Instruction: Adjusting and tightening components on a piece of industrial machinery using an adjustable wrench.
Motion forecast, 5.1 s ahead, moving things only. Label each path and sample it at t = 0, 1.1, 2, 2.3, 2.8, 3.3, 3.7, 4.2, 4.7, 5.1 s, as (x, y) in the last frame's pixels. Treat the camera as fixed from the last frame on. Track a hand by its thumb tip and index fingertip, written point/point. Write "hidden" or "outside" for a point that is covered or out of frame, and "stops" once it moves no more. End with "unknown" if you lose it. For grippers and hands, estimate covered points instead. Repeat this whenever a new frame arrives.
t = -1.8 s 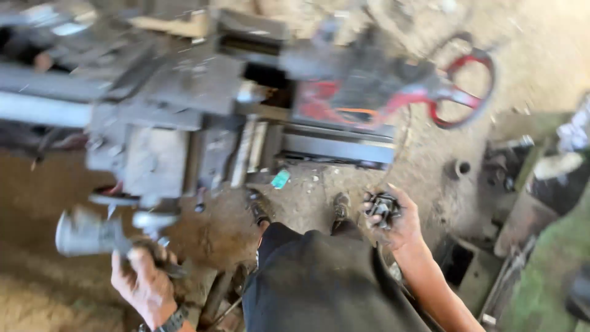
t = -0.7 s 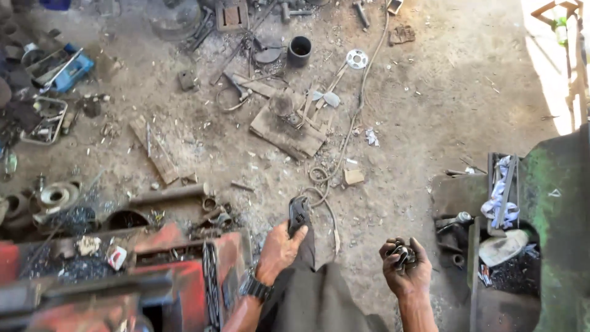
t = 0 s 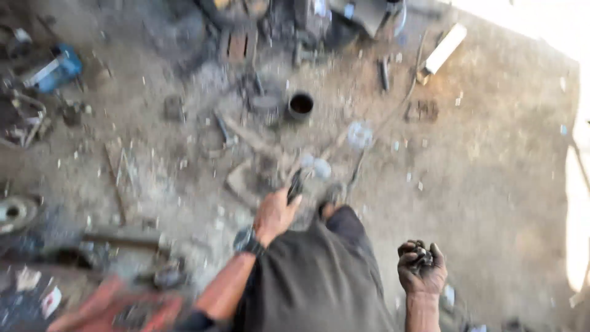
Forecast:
adjustable wrench: (295, 187) outside outside stops
handful of small metal parts: (419, 257) outside outside outside outside outside outside outside stops
left hand: (301, 201)/(294, 196) outside outside outside outside outside outside outside outside outside
right hand: (435, 246)/(426, 246) outside outside outside outside outside outside outside outside outside

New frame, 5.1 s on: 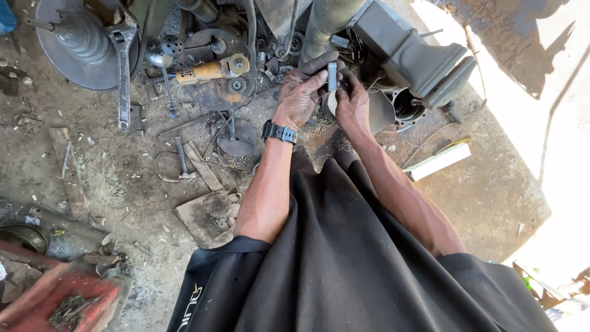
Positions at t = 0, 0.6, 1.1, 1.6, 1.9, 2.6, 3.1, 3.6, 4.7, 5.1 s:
small rectangular steel block: (332, 77) (427, 90) (431, 90) (442, 93) (447, 90) (444, 96) (435, 95) stops
bench vise handle rod: (452, 113) (473, 99) (492, 86) (455, 111) (515, 112) (467, 106) (467, 106) (467, 106) (451, 121) (506, 86)
left hand: (328, 74)/(334, 56) (436, 91)/(440, 77) (443, 84)/(455, 77) (445, 90)/(461, 75) (451, 85)/(466, 67) (452, 90)/(453, 71) (450, 90)/(437, 82) (439, 99)/(427, 102) (432, 99)/(428, 104) (433, 99)/(430, 103)
right hand: (342, 91)/(339, 73) (438, 123)/(419, 122) (516, 64)/(511, 64) (460, 103)/(445, 99) (532, 100)/(495, 117) (450, 123)/(431, 121) (422, 111)/(420, 115) (423, 108)/(422, 115) (433, 139)/(428, 137) (531, 82)/(522, 80)

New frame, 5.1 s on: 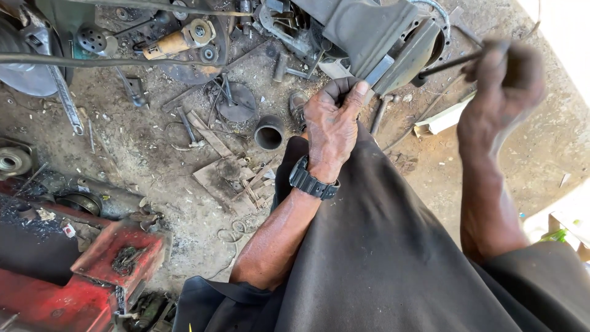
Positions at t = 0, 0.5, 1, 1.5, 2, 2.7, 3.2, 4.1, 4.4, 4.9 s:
adjustable wrench: (57, 79) (57, 79) (57, 79) (57, 79) (54, 72) (319, 155) (349, 143) (342, 128) (345, 123) (351, 118)
bench vise handle rod: (454, 63) (434, 47) (415, 89) (412, 81) (412, 86) (419, 83) stops
left hand: (364, 84)/(365, 86) (363, 85)/(365, 87) (363, 88)/(368, 96) (140, 112)/(111, 108) (71, 106)/(58, 105) (325, 156)/(329, 170) (348, 143)/(354, 158) (349, 132)/(351, 154) (355, 129)/(355, 152) (360, 121)/(361, 143)
right hand: (491, 53)/(487, 47) (460, 7)/(449, 3) (400, 85)/(407, 48) (395, 77)/(398, 73) (407, 88)/(403, 68) (377, 129)/(364, 117) (354, 124)/(358, 115) (359, 110)/(355, 118) (354, 98)/(347, 105) (364, 101)/(355, 110)

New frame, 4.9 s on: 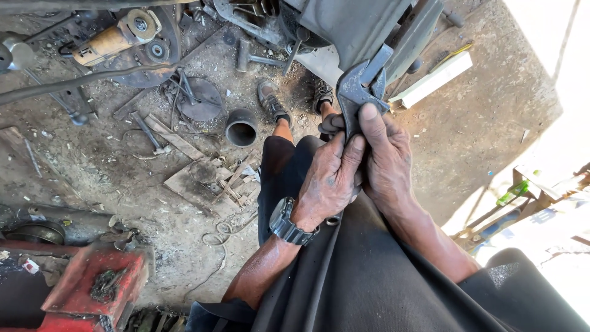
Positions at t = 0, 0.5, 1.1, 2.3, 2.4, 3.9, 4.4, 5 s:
adjustable wrench: (351, 131) (352, 129) (358, 126) (357, 135) (355, 135) (363, 118) (361, 120) (297, 145)
left hand: (356, 128)/(358, 152) (355, 136)/(356, 163) (349, 155)/(351, 189) (355, 164)/(361, 185) (354, 163)/(361, 185) (357, 162)/(360, 187) (356, 162)/(357, 184) (307, 164)/(317, 171)
right hand: (360, 106)/(350, 116) (355, 109)/(350, 106) (360, 108)/(351, 116) (361, 114)/(352, 108) (362, 113)/(352, 108) (367, 107)/(351, 93) (364, 108)/(350, 97) (381, 111)/(345, 114)

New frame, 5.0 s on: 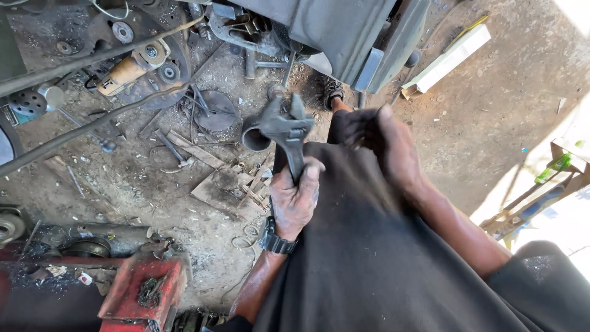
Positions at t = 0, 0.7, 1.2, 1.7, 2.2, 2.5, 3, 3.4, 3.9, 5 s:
adjustable wrench: (294, 157) (310, 155) (318, 123) (323, 80) (324, 81) (316, 86) (297, 99) (236, 180) (157, 124) (220, 177)
small rectangular steel block: (369, 69) (369, 69) (369, 69) (365, 66) (372, 64) (366, 74) (346, 98) (261, 181) (162, 116) hidden
bench vise handle rod: (411, 60) (414, 58) (415, 54) (408, 54) (405, 47) (389, 52) (407, 38) (386, 56) stops
left hand: (315, 167)/(326, 172) (308, 164)/(324, 185) (356, 116)/(352, 133) (364, 86)/(348, 90) (360, 79)/(352, 88) (361, 88)/(356, 98) (334, 111)/(337, 105) (264, 179)/(261, 177) (165, 114)/(168, 116) (229, 171)/(232, 180)
right hand: (384, 106)/(349, 113) (395, 24)/(393, 41) (388, 2)/(384, 18) outside/(356, 13) (396, 22)/(366, 30) (413, 16)/(390, 13) (404, 57)/(401, 58) (307, 156)/(312, 151) (296, 130)/(303, 126) (248, 109)/(251, 100)

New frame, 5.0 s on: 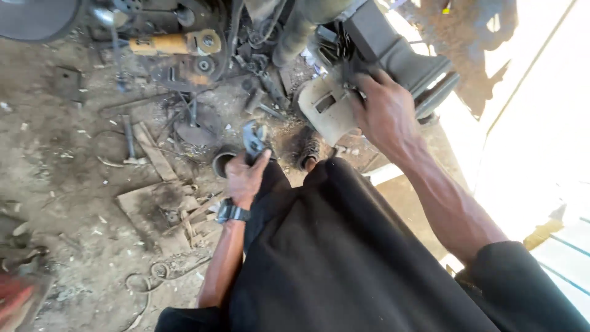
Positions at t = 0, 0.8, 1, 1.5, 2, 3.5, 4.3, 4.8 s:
adjustable wrench: (253, 152) (272, 123) (306, 122) (385, 122) (406, 100) (408, 98) (388, 132) (404, 131)
small rectangular steel block: (355, 90) (325, 94) (340, 115) (394, 118) (410, 102) stops
bench vise handle rod: (426, 118) hidden hidden hidden (418, 120) (408, 124) (405, 130) (416, 131)
left hand: (266, 148)/(259, 160) (290, 133)/(282, 140) (327, 127)/(321, 128) (412, 126)/(399, 127) (429, 104)/(413, 111) (429, 99)/(415, 107) (397, 129)/(392, 142) (412, 125)/(404, 142)
right hand: (350, 89)/(352, 85) (326, 94)/(327, 96) (349, 113)/(350, 115) (416, 128)/(409, 122) (422, 128)/(422, 119) (414, 112)/(402, 109) (429, 126)/(394, 135) (421, 122)/(409, 138)

